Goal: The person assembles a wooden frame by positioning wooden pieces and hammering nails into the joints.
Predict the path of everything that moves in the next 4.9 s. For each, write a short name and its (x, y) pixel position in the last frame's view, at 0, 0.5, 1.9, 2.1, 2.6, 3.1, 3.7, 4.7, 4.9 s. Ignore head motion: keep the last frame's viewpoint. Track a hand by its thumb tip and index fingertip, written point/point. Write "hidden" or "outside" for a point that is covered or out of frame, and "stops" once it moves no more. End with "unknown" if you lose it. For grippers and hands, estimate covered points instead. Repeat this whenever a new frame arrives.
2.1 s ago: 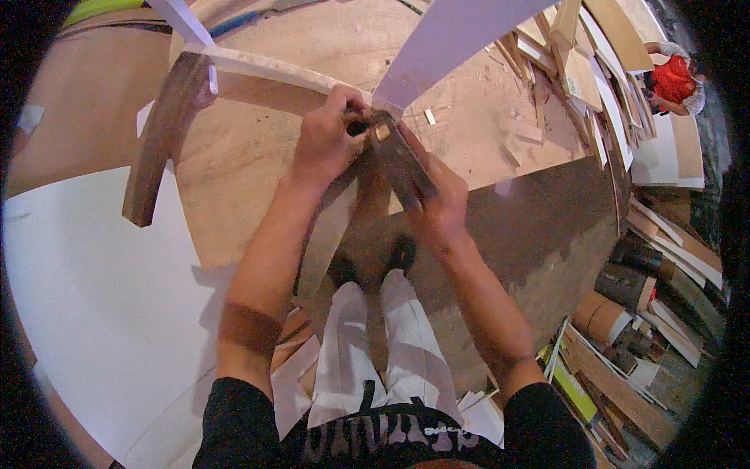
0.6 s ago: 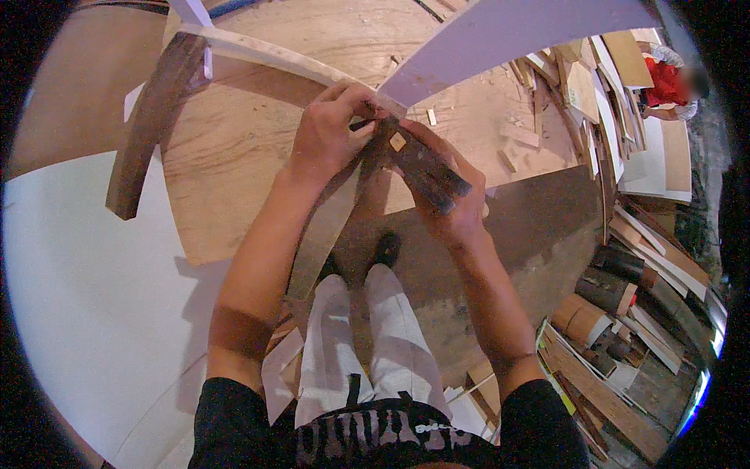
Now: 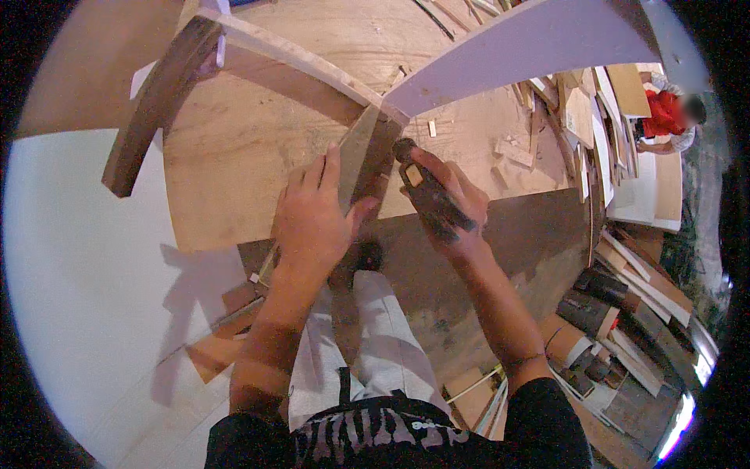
claw hammer with wooden handle: (430, 193) (450, 152) (461, 156) (427, 150) (443, 138) (418, 150) (436, 139) (459, 143) (430, 145)
white and lilac wooden frame with legs: (311, 63) (332, 86) (330, 92) (340, 92) (331, 98) (334, 94) (341, 95) (339, 97) (342, 92)
left hand: (355, 195)/(331, 147) (358, 179)/(330, 139) (354, 176)/(332, 139) (355, 177)/(330, 141) (356, 181)/(330, 145) (356, 176)/(328, 141) (359, 177)/(331, 141) stops
right hand: (415, 186)/(421, 150) (424, 152)/(425, 125) (423, 161)/(428, 128) (413, 152)/(408, 124) (404, 144)/(408, 112) (401, 152)/(397, 123) (411, 143)/(413, 115) (422, 148)/(412, 119) (412, 150)/(413, 121)

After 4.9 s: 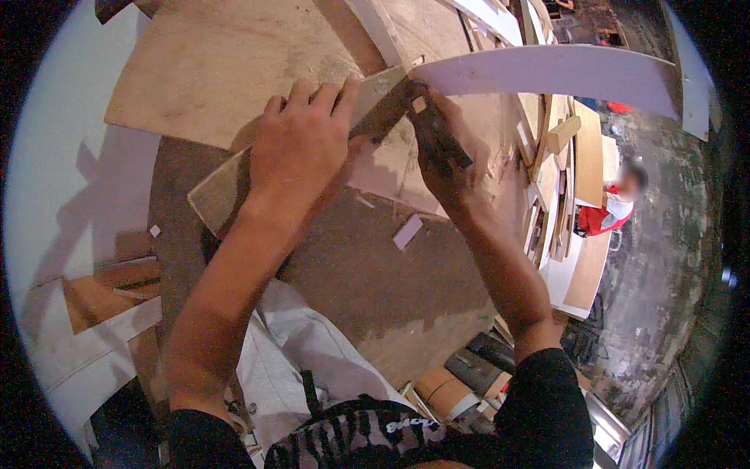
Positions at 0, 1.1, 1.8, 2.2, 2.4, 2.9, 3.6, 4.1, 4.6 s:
claw hammer with wooden handle: (435, 131) (429, 117) (450, 135) (434, 102) (433, 115) (433, 110) (426, 319) (493, 213) (469, 137)
white and lilac wooden frame with legs: (387, 41) (383, 40) (388, 45) (389, 42) (387, 43) (383, 43) outside outside outside
left hand: (351, 137)/(346, 83) (346, 132)/(344, 79) (347, 130)/(347, 78) (350, 130)/(348, 78) (351, 130)/(349, 81) (351, 134)/(349, 83) (308, 150)/(307, 99) (263, 244)/(244, 194) (334, 180)/(315, 141)
right hand: (414, 129)/(429, 103) (422, 120)/(423, 94) (420, 115)/(429, 88) (424, 106)/(416, 87) (416, 112)/(419, 91) (421, 113)/(422, 95) (407, 309)/(414, 295) (465, 206)/(482, 191) (439, 138)/(458, 118)

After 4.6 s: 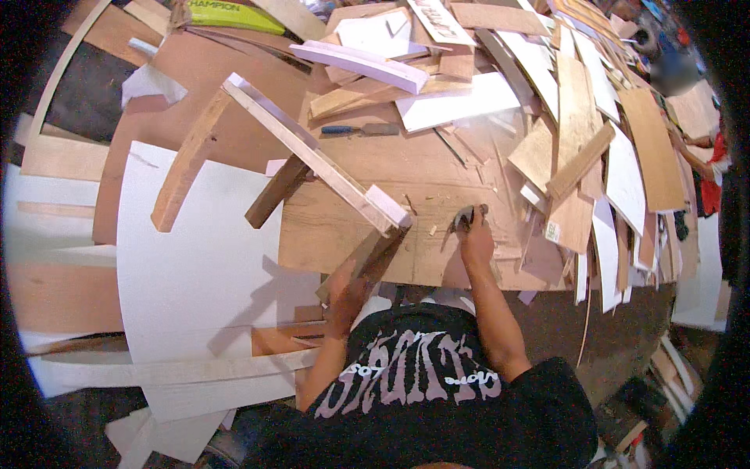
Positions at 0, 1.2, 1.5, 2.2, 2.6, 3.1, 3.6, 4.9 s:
claw hammer with wooden handle: (471, 223) (474, 236) (474, 236) (474, 236) hidden hidden hidden (523, 203)
white and lilac wooden frame with legs: (322, 166) (341, 179) (341, 157) (398, 67) (409, 85) (417, 110) (406, 120) (375, 157)
left hand: (368, 281)/(358, 265) (354, 292)/(337, 272) (351, 289)/(326, 263) (437, 215)/(423, 193) (453, 205)/(447, 188) (274, 283)/(299, 265) (279, 291)/(278, 282) (236, 269)/(238, 267)
right hand: (463, 226)/(474, 204) (383, 234)/(379, 210) (369, 239)/(362, 214) (433, 191)/(409, 153) (417, 195)/(391, 179) (435, 236)/(422, 225) (462, 249)/(449, 215) (514, 210)/(511, 204)

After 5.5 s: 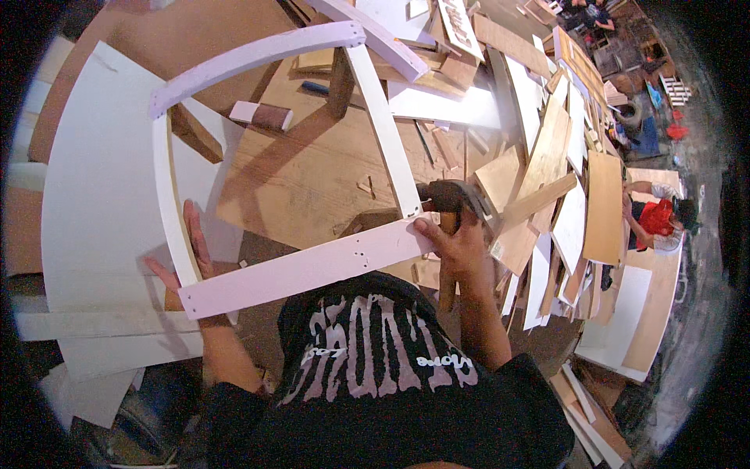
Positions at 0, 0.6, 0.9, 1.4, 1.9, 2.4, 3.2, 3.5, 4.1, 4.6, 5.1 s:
claw hammer with wooden handle: (449, 223) (429, 237) (460, 215) (399, 171) (409, 190) (422, 200) (440, 209) (452, 208) (440, 220) (436, 226) (442, 237)
white and lilac wooden frame with legs: (387, 131) (371, 133) (369, 134) (369, 122) (372, 121) (379, 128) (375, 132) (376, 134) (381, 136) (385, 141) (393, 149)
left hand: (154, 252)/(182, 210) (208, 268)/(217, 248) (201, 258)/(208, 243) (215, 269)/(217, 248) (213, 267)/(216, 240) (212, 271)/(216, 239) (213, 271)/(212, 243) (212, 273)/(212, 245) (218, 279)/(219, 253) stops
right hand: (413, 224)/(430, 197) (400, 233)/(415, 220) (448, 213)/(441, 198) (400, 204)/(395, 193) (417, 213)/(409, 207) (421, 214)/(406, 210) (429, 227)/(417, 199) (432, 223)/(422, 199) (436, 231)/(426, 207) (429, 240)/(421, 219) (436, 244)/(425, 219)

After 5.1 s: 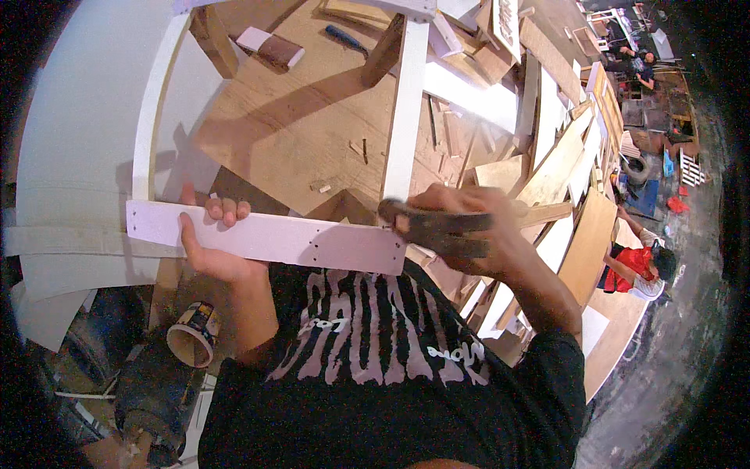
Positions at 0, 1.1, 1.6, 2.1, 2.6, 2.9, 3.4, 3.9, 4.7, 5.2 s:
claw hammer with wooden handle: (434, 227) (438, 179) (439, 190) stops
white and lilac wooden frame with legs: (407, 115) (377, 110) (364, 99) (380, 103) (384, 109) (397, 115) (398, 121) (382, 118) (416, 114) (414, 113)
small thin wood sliver: hidden hidden hidden hidden (411, 206) (425, 198) (402, 217) (397, 223) stops
left hand: (179, 214)/(189, 176) (198, 192)/(195, 168) (196, 201)/(214, 197) (205, 196)/(192, 167) (200, 193)/(190, 171) (202, 194)/(197, 174) (199, 208)/(199, 182) (205, 229)/(219, 222) (389, 227)/(398, 214) (393, 225)/(398, 219)
right hand: (424, 231)/(421, 201) (426, 189)/(438, 177) (410, 219)/(419, 214) (384, 219)/(386, 216) (405, 208)/(412, 203) (426, 202)/(430, 198) (414, 227)/(415, 216) (414, 235)/(413, 223) (409, 235)/(411, 226) (421, 234)/(421, 219)

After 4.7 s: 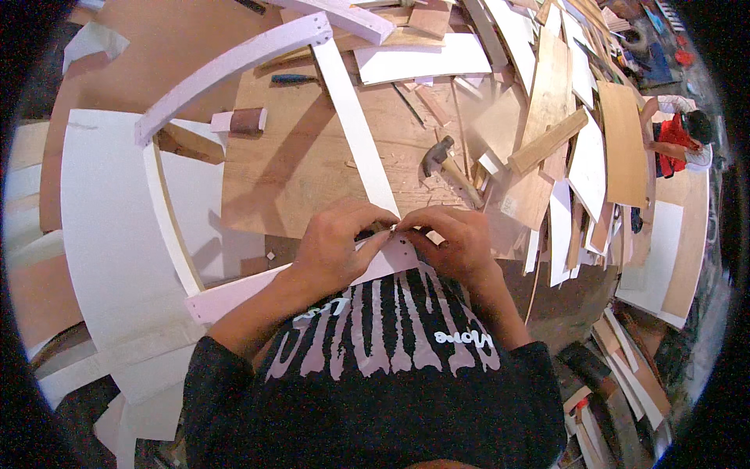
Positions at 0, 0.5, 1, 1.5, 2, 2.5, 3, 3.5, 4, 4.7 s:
claw hammer with wooden handle: (450, 168) (450, 168) (447, 165) (441, 166) (439, 168) (465, 191) (464, 225) (454, 229) (459, 231) (469, 242)
right hand: (410, 233)/(406, 225) (422, 227)/(411, 215) (451, 178)/(469, 162) (443, 180)/(455, 169) (446, 178)/(457, 169) (447, 215)/(459, 190) (442, 248)/(445, 204) (434, 253)/(438, 220) (435, 255)/(439, 223) (439, 251)/(444, 221)

